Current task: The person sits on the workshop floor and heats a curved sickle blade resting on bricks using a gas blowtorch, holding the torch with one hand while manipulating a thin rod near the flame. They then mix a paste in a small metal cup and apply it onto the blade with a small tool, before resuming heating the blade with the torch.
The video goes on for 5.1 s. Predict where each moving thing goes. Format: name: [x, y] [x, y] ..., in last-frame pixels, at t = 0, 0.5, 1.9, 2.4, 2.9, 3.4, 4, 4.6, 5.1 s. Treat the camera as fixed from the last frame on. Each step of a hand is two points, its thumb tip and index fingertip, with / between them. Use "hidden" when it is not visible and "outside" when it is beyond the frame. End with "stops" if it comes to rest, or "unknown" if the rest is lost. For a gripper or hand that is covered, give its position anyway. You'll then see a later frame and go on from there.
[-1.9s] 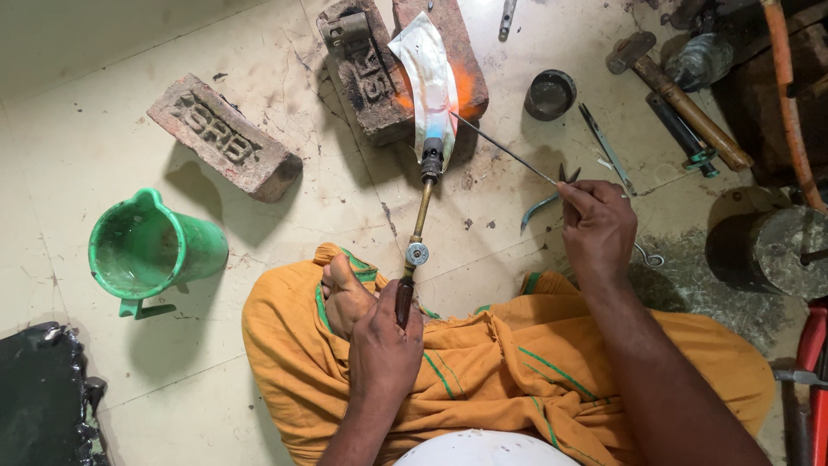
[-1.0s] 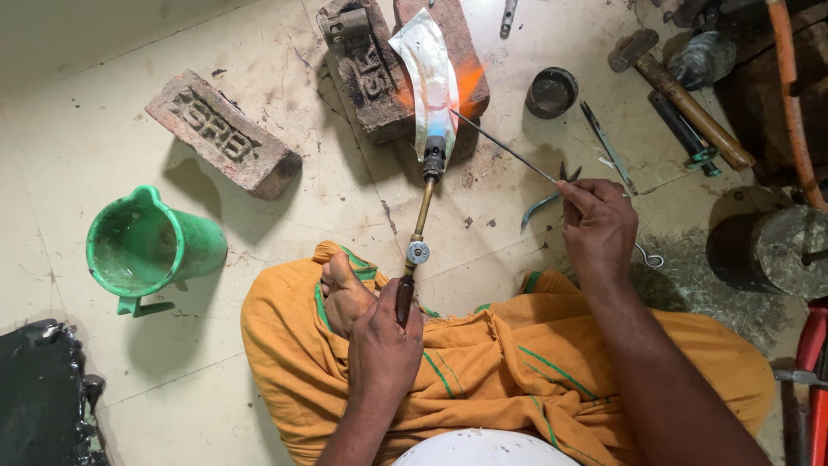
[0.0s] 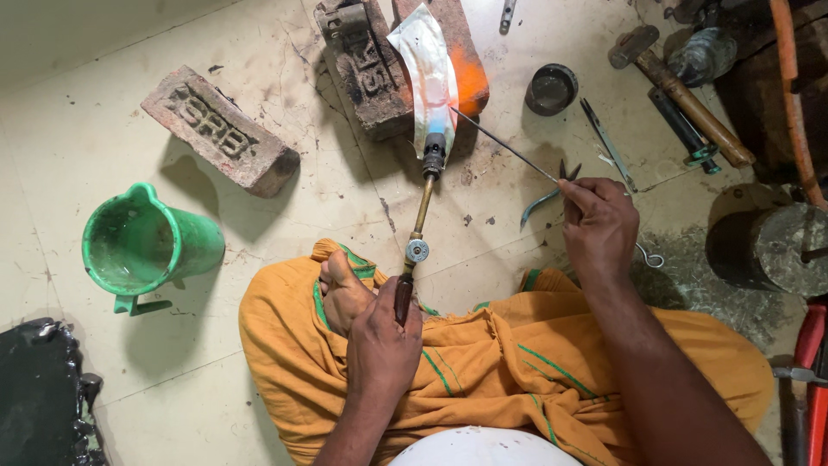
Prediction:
thin metal rod with looped end: [555, 181] [556, 180] [556, 183] [557, 184] [556, 183] [556, 185] [558, 188] [575, 191] [602, 162]
right hand: [566, 195]/[562, 181] [566, 193]/[562, 179] [567, 197]/[563, 183] [568, 198]/[564, 185] [567, 197]/[562, 183] [568, 199]/[565, 184] [569, 201]/[565, 188] [600, 210]/[600, 198] [495, 249]/[505, 211]

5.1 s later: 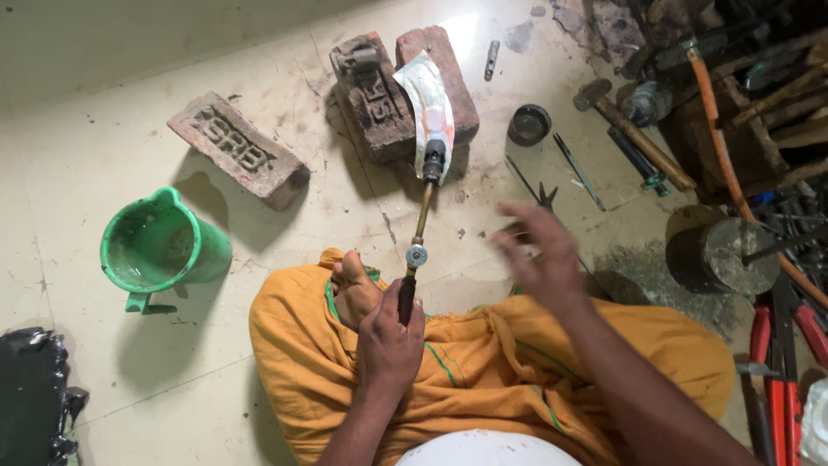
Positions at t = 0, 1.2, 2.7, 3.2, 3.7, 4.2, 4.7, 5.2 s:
brass gas blowtorch: [420, 229] [380, 205] [396, 209] [401, 146] stops
blue-handled pliers: [545, 205] [545, 205] [500, 230] [466, 185] [459, 181] [458, 180] [458, 178] [461, 191]
left hand: [417, 299]/[404, 281] [391, 276]/[378, 262] [398, 274]/[383, 262] [397, 205]/[386, 194] [397, 206]/[386, 199] [397, 206]/[387, 203] stops
right hand: [496, 244]/[504, 210] [575, 256]/[581, 247] [511, 220]/[504, 233] [468, 186]/[463, 198] [454, 183]/[458, 192] [451, 180]/[457, 190] [453, 176]/[455, 186] [461, 198]/[464, 207]

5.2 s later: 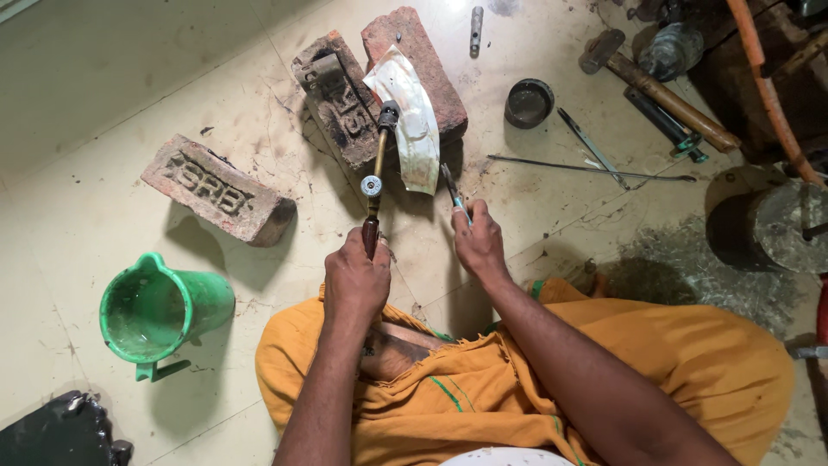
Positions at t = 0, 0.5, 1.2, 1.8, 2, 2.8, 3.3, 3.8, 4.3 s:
brass gas blowtorch: [376, 176] [364, 226] [354, 249] [355, 252] [357, 249] [363, 250] stops
blue-handled pliers: [458, 203] [448, 246] [446, 260] stops
long metal tweezers: [593, 148] [593, 148] [593, 148] [586, 125] [604, 105] [513, 180] [519, 166] [554, 106] [503, 150]
left hand: [382, 242]/[374, 241] [371, 306]/[362, 302] [369, 329]/[362, 317] [372, 328]/[362, 314] stops
right hand: [459, 208]/[465, 215] [444, 252]/[458, 244] [513, 185]/[513, 183] [587, 140]/[595, 131] [600, 115]/[606, 100] [523, 183]/[510, 180] [533, 175]/[529, 171] [565, 108]/[555, 106] [513, 160]/[508, 149]

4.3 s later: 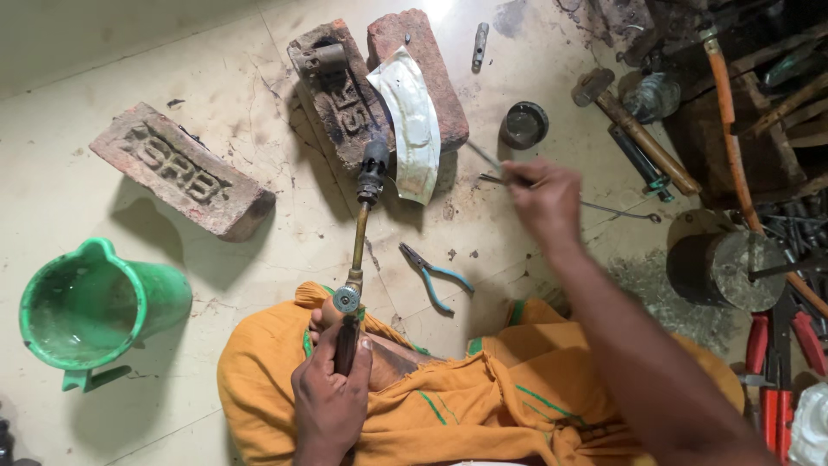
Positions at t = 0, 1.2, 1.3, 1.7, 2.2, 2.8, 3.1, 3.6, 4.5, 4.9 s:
long metal tweezers: [502, 170] [459, 193] [459, 194] [460, 197] [458, 201] [468, 203] [478, 198] stops
right hand: [511, 181]/[507, 169] [459, 204]/[461, 193] [458, 204]/[460, 193] [459, 207]/[461, 197] [457, 211]/[458, 200] [473, 213]/[472, 200] [477, 203]/[479, 191] stops

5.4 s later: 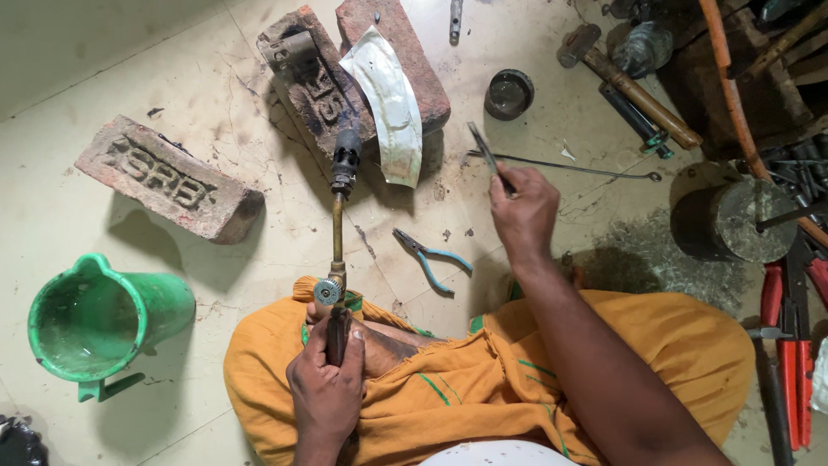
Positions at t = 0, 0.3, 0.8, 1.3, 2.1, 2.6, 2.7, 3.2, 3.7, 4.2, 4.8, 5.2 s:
brass gas blowtorch: [338, 249] [338, 248] [329, 249] [319, 248] [334, 249] [339, 248] [340, 246] [397, 264] [402, 253] [404, 252] [400, 266] [399, 267]
long metal tweezers: [493, 163] [500, 187] [496, 179] [459, 163] [471, 174] [462, 178] [472, 186] [493, 261] stops
left hand: [354, 335]/[346, 322] [353, 334]/[346, 320] [349, 335]/[346, 320] [345, 334]/[344, 319] [354, 332]/[349, 320] [356, 331]/[350, 317] [356, 331]/[351, 319] [395, 335]/[384, 326] [391, 348]/[372, 315] [392, 353]/[372, 316] [398, 354]/[377, 329] [396, 346]/[375, 319]
right hand: [495, 181]/[500, 165] [499, 195]/[505, 185] [501, 188]/[501, 177] [466, 170]/[457, 168] [475, 184]/[476, 170] [464, 188]/[468, 175] [479, 200]/[486, 189] [442, 262]/[443, 233] [379, 273]/[392, 267] [384, 277]/[392, 255] [379, 297]/[392, 233] [608, 171]/[600, 159]

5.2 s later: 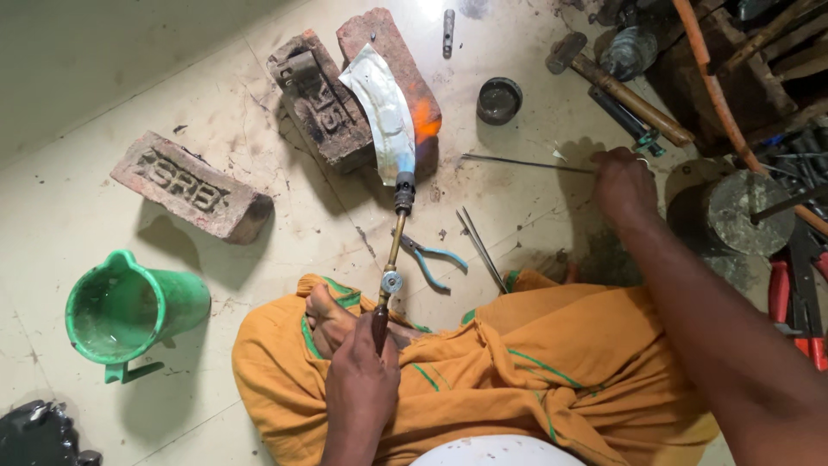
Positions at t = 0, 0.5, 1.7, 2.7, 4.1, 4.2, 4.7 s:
brass gas blowtorch: [392, 260] [390, 260] [394, 258] [395, 258] [376, 255] [359, 257] [357, 256]
thin metal rod with looped end: [558, 167] [554, 175] [541, 155] [542, 159] [546, 165] [546, 164] [537, 160]
right hand: [600, 169]/[593, 158] [585, 178]/[577, 165] [574, 173]/[549, 155] [574, 178]/[550, 159] [576, 182]/[556, 166] [577, 182]/[556, 164] [569, 174]/[551, 160]

